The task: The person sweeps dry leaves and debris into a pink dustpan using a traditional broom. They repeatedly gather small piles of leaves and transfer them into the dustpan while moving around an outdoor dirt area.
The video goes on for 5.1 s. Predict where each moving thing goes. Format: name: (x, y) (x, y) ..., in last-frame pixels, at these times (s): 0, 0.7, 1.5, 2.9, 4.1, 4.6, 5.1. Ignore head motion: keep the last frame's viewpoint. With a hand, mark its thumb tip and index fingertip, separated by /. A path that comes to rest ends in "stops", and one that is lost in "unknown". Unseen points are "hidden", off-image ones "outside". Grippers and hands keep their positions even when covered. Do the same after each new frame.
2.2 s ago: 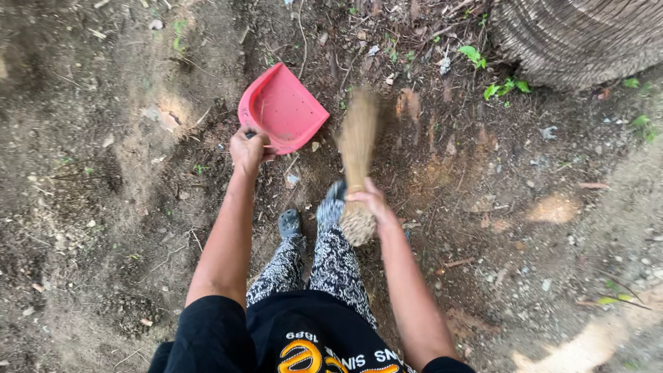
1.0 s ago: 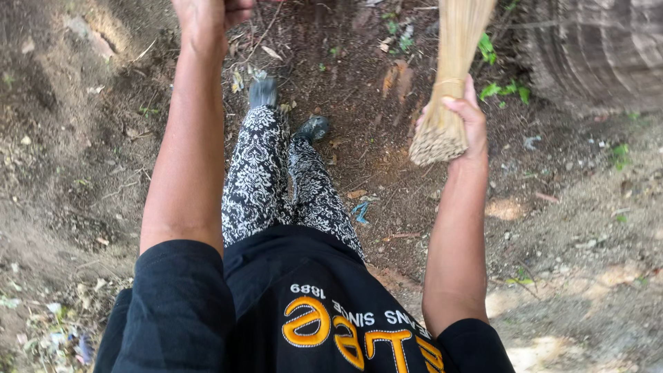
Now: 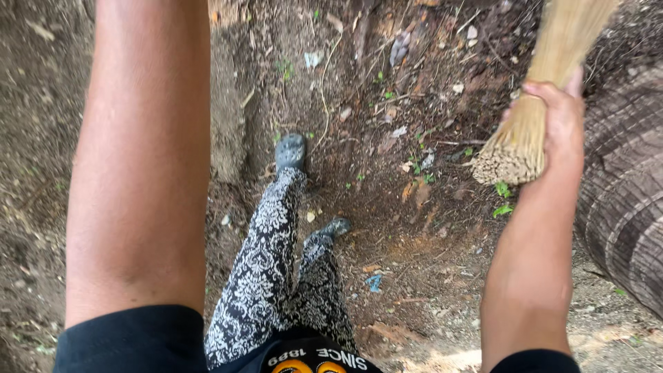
traditional stick broom: (544, 73) (556, 35) outside outside outside outside outside
left hand: (247, 6)/(255, 28) outside outside outside outside unknown
right hand: (522, 89)/(566, 46) (509, 109)/(553, 59) (576, 19)/outside outside (366, 101)/(465, 3) outside (495, 38)/outside

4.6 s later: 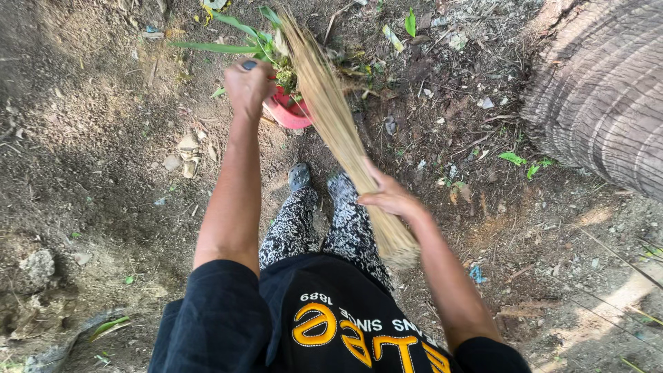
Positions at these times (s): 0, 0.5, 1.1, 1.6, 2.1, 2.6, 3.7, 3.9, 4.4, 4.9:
pink dustpan with dark handle: (290, 95) outside outside outside outside outside outside outside outside outside
traditional stick broom: (342, 140) (431, 109) (388, 78) (460, 43) (363, 94) (252, 61) (259, 17) (204, 7) outside outside
pile of green leaves and debris: (276, 50) outside outside outside outside outside outside outside outside outside
left hand: (271, 61)/(269, 52) (264, 12)/outside outside outside outside outside outside outside outside outside
right hand: (353, 202)/(360, 150) (430, 167)/(454, 122) (382, 128)/(406, 85) (421, 72)/(458, 48) (331, 163)/(372, 126) (220, 112)/(268, 86) (222, 48)/(272, 26) (183, 78)/(226, 38) (183, 36)/(243, 12) outside

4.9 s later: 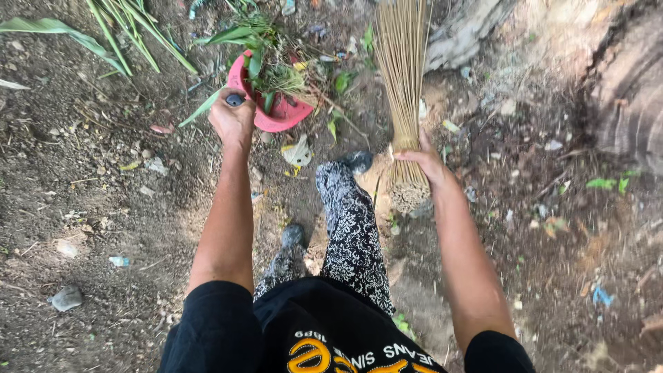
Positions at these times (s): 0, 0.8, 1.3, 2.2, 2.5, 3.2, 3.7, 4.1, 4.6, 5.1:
pink dustpan with dark handle: (269, 91) outside outside outside outside outside outside outside outside outside
traditional stick broom: (404, 98) (388, 51) outside outside outside outside outside outside (329, 15) outside
pile of green leaves and debris: (269, 57) outside outside outside outside outside outside outside outside outside
left hand: (252, 87)/(243, 78) outside outside outside outside outside outside outside outside outside
right hand: (397, 152)/(420, 116) (428, 112)/(424, 73) (460, 36)/(474, 17) outside outside outside (381, 36)/(395, 19) (435, 14)/outside (367, 70)/(362, 29) (347, 3)/outside

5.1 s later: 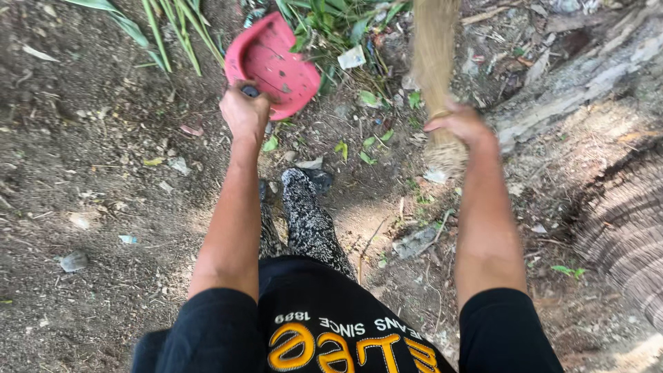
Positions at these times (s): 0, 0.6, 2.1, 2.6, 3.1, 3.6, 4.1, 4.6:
pink dustpan with dark handle: (272, 66) (277, 86) (278, 96) (275, 115) (272, 114) (263, 129) (269, 132) (264, 168)
traditional stick broom: (437, 83) (416, 129) (372, 139) (401, 189) (358, 158) (345, 202) (355, 195) (388, 239)
pile of green leaves and debris: (337, 29) (299, 52) (300, 72) (300, 72) (300, 72) (296, 70) (307, 63) (307, 63)
left hand: (265, 84)/(259, 70) (275, 94)/(262, 85) (270, 108)/(255, 98) (267, 129)/(254, 120) (260, 140)/(252, 128) (261, 148)/(264, 154) (256, 166)/(252, 152) (251, 187)/(249, 178)
right hand: (424, 131)/(440, 96) (439, 206)/(444, 148) (362, 198)/(370, 176) (410, 268)/(424, 217) (347, 210)/(366, 175) (378, 284)/(381, 231) (330, 241)/(361, 207) (353, 284)/(385, 250)

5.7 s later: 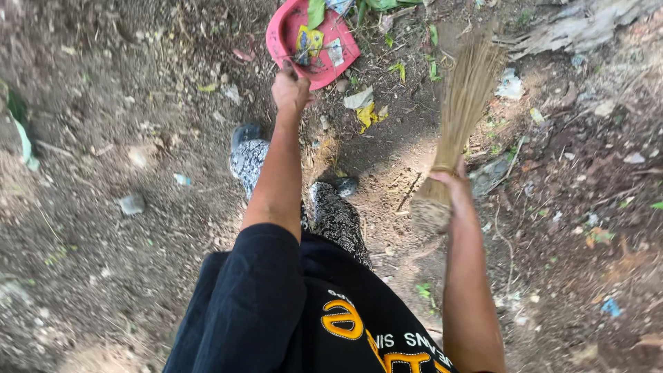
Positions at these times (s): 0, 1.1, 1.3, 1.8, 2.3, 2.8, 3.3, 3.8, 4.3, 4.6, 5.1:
pink dustpan with dark handle: (313, 41) outside outside outside outside outside outside outside (295, 9) (291, 17) (291, 28)
traditional stick broom: (456, 130) (318, 103) (330, 70) (433, 28) outside (387, 52) outside (451, 26) (371, 79) (427, 59) (335, 107)
pile of green leaves and debris: (347, 8) (347, 8) (347, 8) (347, 8) (347, 8) outside outside outside outside outside (277, 5)
left hand: (306, 64)/(303, 55) outside outside outside outside outside/(289, 2) outside outside outside/(282, 7) (280, 22)/(274, 53) (276, 65)/(275, 68)
right hand: (425, 168)/(449, 141) (309, 100)/(322, 109) (323, 108)/(349, 83) (395, 82)/(443, 44) (430, 8)/(442, 10) (410, 100)/(415, 63) (449, 26)/outside (477, 68)/(469, 17) (377, 132)/(381, 85) (403, 96)/(433, 50) (311, 173)/(344, 132)

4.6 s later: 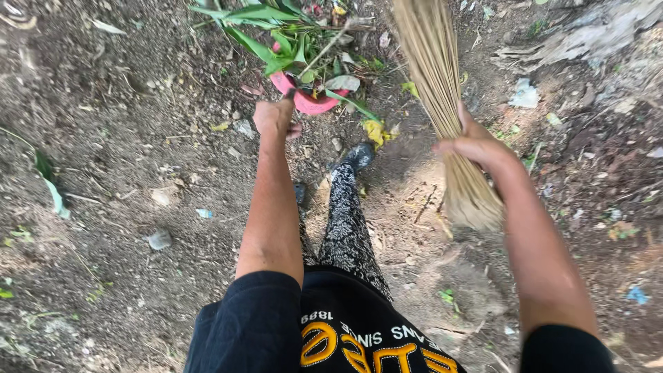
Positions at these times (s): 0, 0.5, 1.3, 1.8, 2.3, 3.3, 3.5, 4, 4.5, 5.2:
pink dustpan with dark handle: (307, 78) (308, 89) (445, 204) (523, 362) outside outside outside outside outside outside
traditional stick broom: (445, 109) (355, 153) (419, 285) outside outside outside outside outside outside outside
pile of green leaves and debris: (302, 52) (291, 64) (445, 155) (536, 336) outside outside outside outside outside outside
left hand: (297, 85)/(292, 111) (296, 125)/(294, 125) (353, 213)/(354, 201) (413, 313)/(414, 304) outside/(438, 359) outside outside outside outside outside
right hand: (424, 148)/(450, 96) (336, 220)/(364, 173) (364, 323)/(406, 297) outside outside outside outside outside outside outside

